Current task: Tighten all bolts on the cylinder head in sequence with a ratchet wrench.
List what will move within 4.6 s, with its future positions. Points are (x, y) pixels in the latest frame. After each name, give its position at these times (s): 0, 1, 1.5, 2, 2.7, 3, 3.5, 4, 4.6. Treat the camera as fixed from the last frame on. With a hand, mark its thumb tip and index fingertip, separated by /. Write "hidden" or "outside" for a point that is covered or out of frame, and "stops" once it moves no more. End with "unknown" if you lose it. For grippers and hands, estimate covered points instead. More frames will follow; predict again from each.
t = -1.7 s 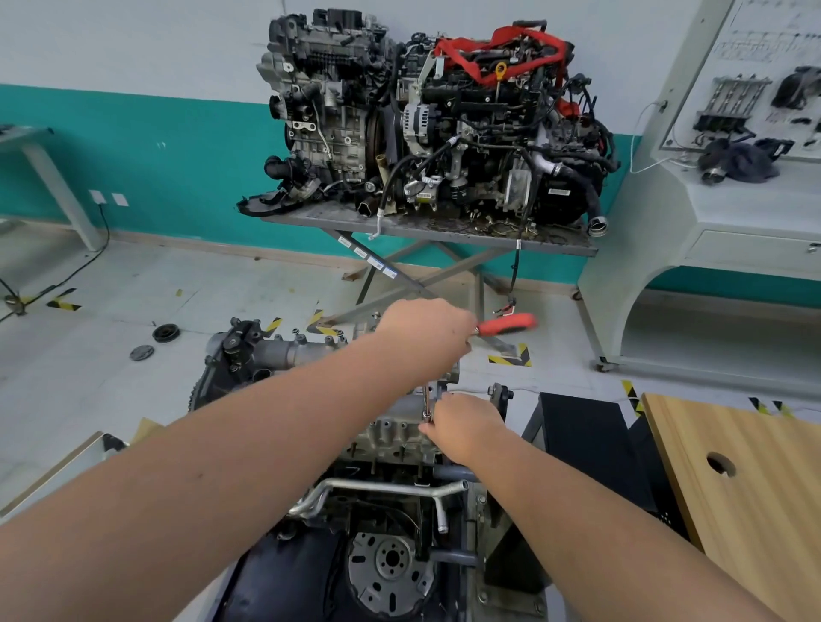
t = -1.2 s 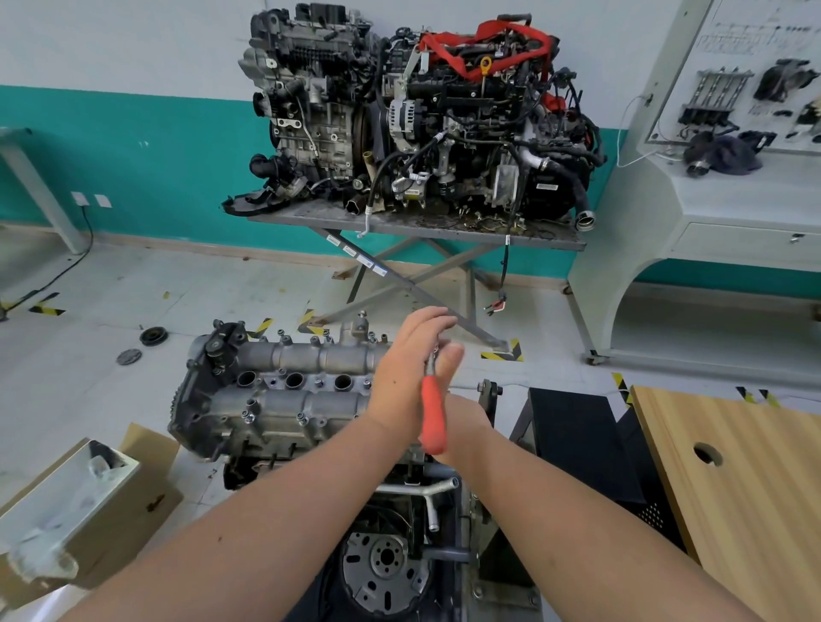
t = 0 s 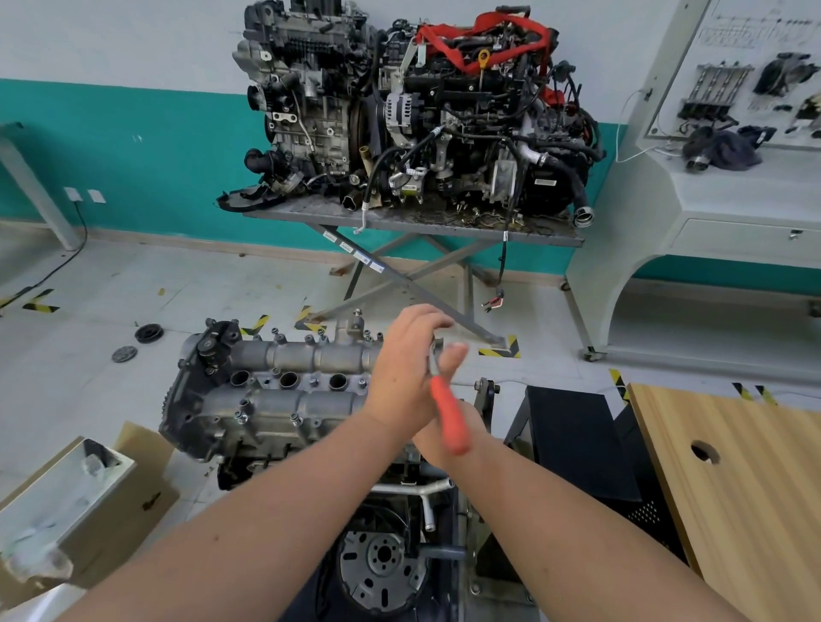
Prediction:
red-handled ratchet wrench with extension: (436, 376) (468, 368) (387, 366) (416, 312) (461, 377) (396, 361) (418, 312) (442, 366) (397, 305)
left hand: (457, 327)/(456, 327) (450, 346)/(437, 356) (414, 321)/(442, 323) (415, 328)/(414, 341) (482, 360)/(445, 353) (411, 311)/(441, 311) (423, 322)/(414, 336) (459, 347)/(433, 352) (415, 315)/(418, 334)
right hand: (456, 419)/(450, 408) (408, 421)/(424, 417) (428, 421)/(425, 417) (418, 422)/(422, 409) (417, 418)/(421, 423) (434, 422)/(426, 417) (431, 426)/(415, 415) (409, 420)/(422, 412) (411, 419)/(429, 409)

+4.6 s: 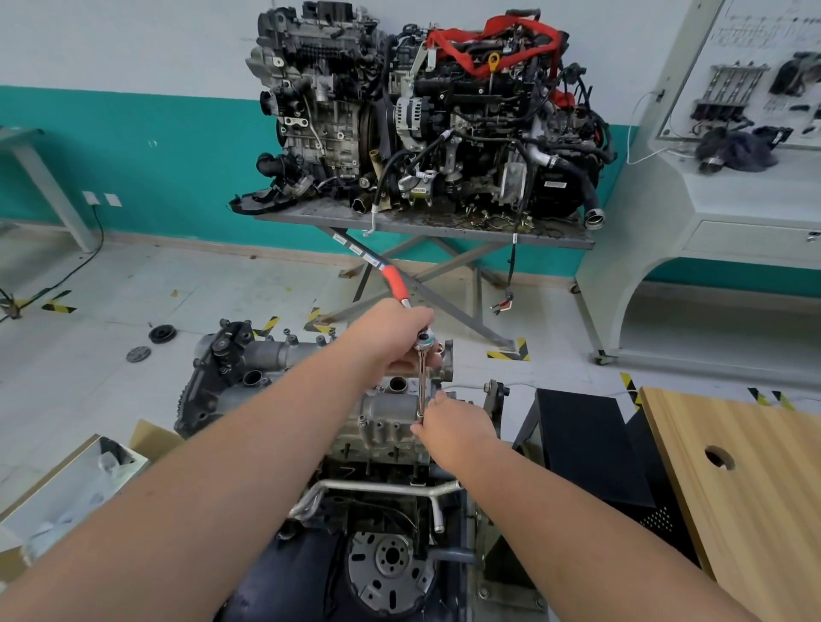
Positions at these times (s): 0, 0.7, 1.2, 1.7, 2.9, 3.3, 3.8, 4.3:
red-handled ratchet wrench with extension: (408, 307) (453, 368) (405, 306) (490, 363) (476, 329) (467, 383) (397, 311) (472, 329)
left hand: (426, 317)/(429, 335) (475, 339)/(460, 347) (428, 315)/(432, 333) (475, 355)/(461, 353) (463, 331)/(451, 332) (491, 354)/(456, 355) (419, 304)/(428, 323) (475, 337)/(460, 349)
right hand: (422, 420)/(439, 410) (429, 420)/(439, 460) (436, 421)/(427, 411) (420, 425)/(436, 416) (426, 423)/(434, 418) (421, 413)/(423, 406) (424, 421)/(436, 417) (424, 421)/(438, 418)

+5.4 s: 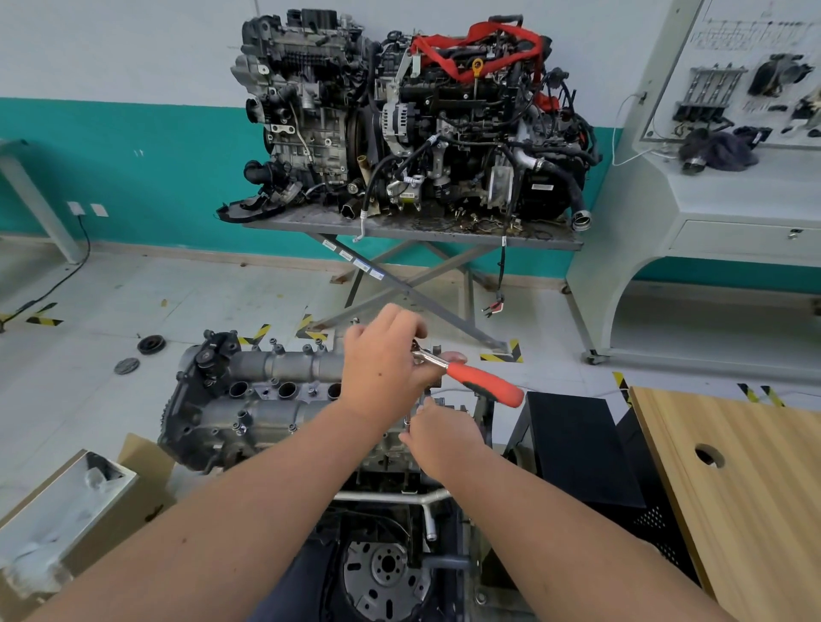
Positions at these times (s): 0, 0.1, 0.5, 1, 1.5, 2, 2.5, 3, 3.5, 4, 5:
red-handled ratchet wrench with extension: (443, 364) (438, 370) (366, 342) (382, 325) (421, 310) (429, 319) (432, 325) (438, 322) (454, 372) (393, 314) (352, 342)
left hand: (462, 351)/(422, 341) (464, 353)/(423, 333) (390, 310)/(436, 343) (382, 300)/(412, 323) (435, 305)/(435, 332) (431, 321)/(448, 307) (423, 345)/(445, 300) (446, 330)/(445, 299) (472, 355)/(440, 350) (418, 321)/(423, 339) (372, 321)/(420, 339)
right hand: (407, 433)/(416, 417) (404, 430)/(415, 415) (411, 428)/(421, 408) (413, 430)/(419, 412) (410, 429)/(420, 418) (418, 431)/(419, 420) (414, 431)/(417, 416) (422, 431)/(410, 418) (406, 431)/(416, 417) (420, 429)/(423, 419) (427, 430)/(420, 416)

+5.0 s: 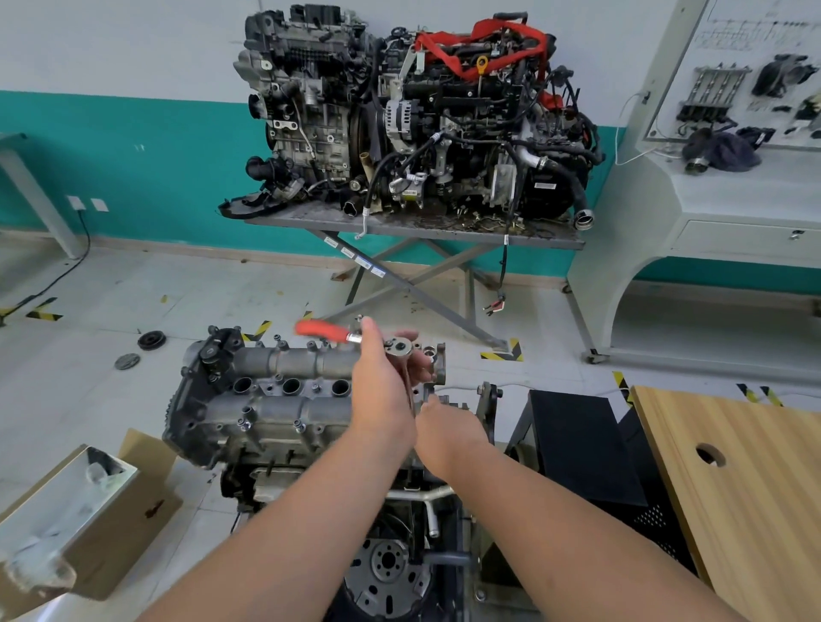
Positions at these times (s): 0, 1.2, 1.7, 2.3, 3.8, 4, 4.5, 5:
red-handled ratchet wrench with extension: (358, 339) (362, 339) (438, 323) (424, 370) (376, 321) (380, 317) (389, 317) (372, 284)
left hand: (380, 317)/(427, 336) (387, 311)/(427, 325) (430, 330)/(427, 341) (456, 334)/(447, 340) (408, 313)/(421, 343) (411, 319)/(415, 345) (418, 320)/(418, 345) (397, 272)/(394, 314)
right hand: (431, 427)/(424, 413) (433, 428)/(423, 414) (422, 428)/(422, 410) (405, 422)/(405, 410) (419, 426)/(425, 422) (409, 426)/(426, 424) (404, 421)/(415, 425) (366, 406)/(388, 421)

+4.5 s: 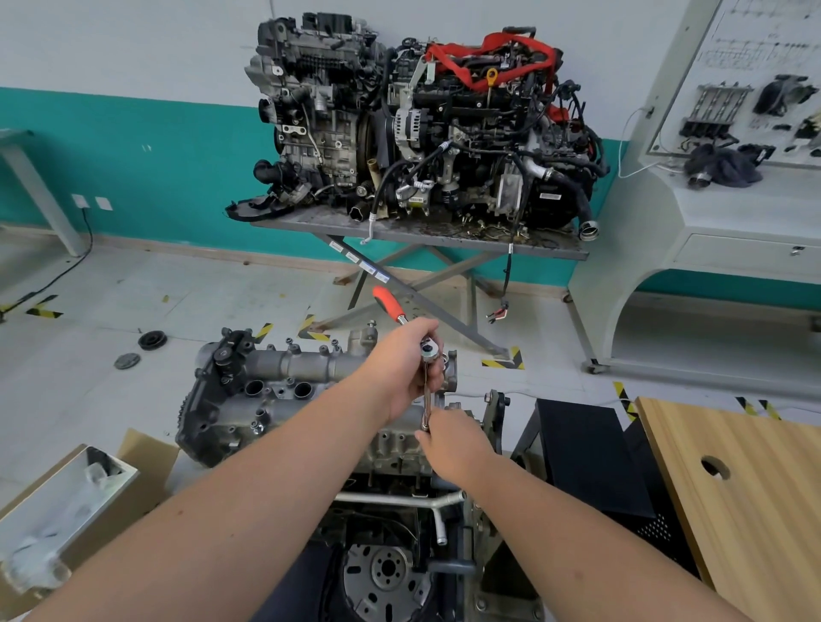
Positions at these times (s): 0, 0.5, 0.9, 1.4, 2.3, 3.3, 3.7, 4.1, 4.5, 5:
red-handled ratchet wrench with extension: (405, 323) (391, 290) (356, 294) (355, 307) (374, 312) (351, 360) (378, 317) (428, 355) (395, 373) (345, 320)
left hand: (436, 328)/(437, 352) (418, 280)/(415, 321) (376, 277)/(378, 319) (370, 289)/(374, 330) (391, 313)/(382, 343) (364, 309)/(397, 315) (389, 340)/(391, 349) (402, 350)/(389, 352) (420, 350)/(395, 350) (369, 316)/(376, 330)
right hand: (416, 427)/(427, 431) (381, 411)/(402, 427) (350, 402)/(372, 426) (360, 410)/(386, 429) (354, 419)/(376, 443) (377, 419)/(372, 431) (354, 420)/(371, 446) (356, 418)/(371, 430) (392, 416)/(393, 398) (355, 417)/(375, 433)

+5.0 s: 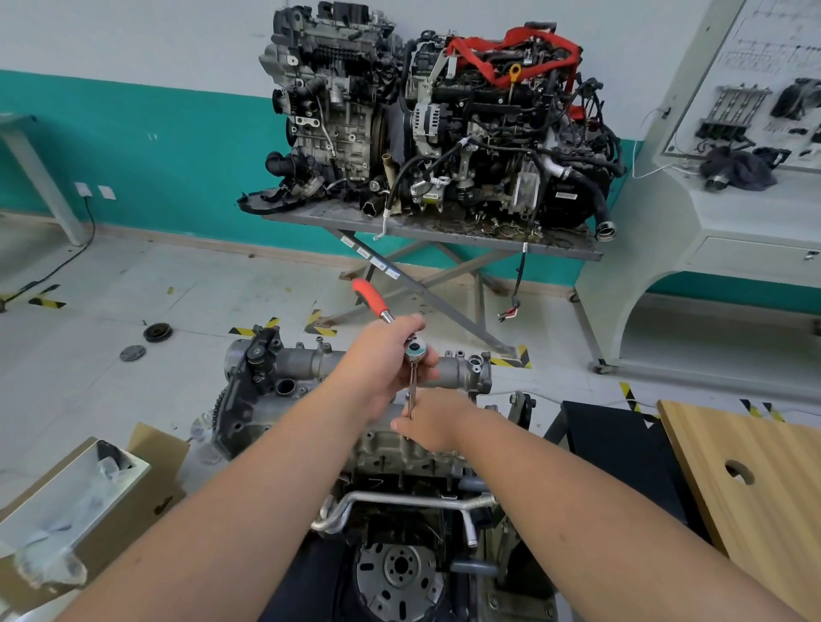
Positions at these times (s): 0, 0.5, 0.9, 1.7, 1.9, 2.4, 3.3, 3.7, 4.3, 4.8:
red-handled ratchet wrench with extension: (390, 321) (454, 326) (468, 341) (391, 313) (415, 314) (474, 369) (390, 315) (453, 326) (372, 338) (449, 330)
left hand: (420, 318)/(426, 332) (439, 340)/(435, 353) (455, 338)/(444, 350) (420, 319)/(422, 333) (424, 337)/(427, 354) (477, 340)/(442, 354) (414, 328)/(420, 344) (429, 328)/(423, 333) (408, 309)/(436, 328) (430, 338)/(432, 345)
right hand: (396, 419)/(418, 436) (396, 420)/(424, 438) (398, 419)/(418, 438) (395, 415)/(418, 445) (395, 417)/(419, 436) (406, 390)/(402, 400) (396, 414)/(413, 442) (393, 413)/(414, 441) (399, 419)/(408, 420) (393, 415)/(413, 434)

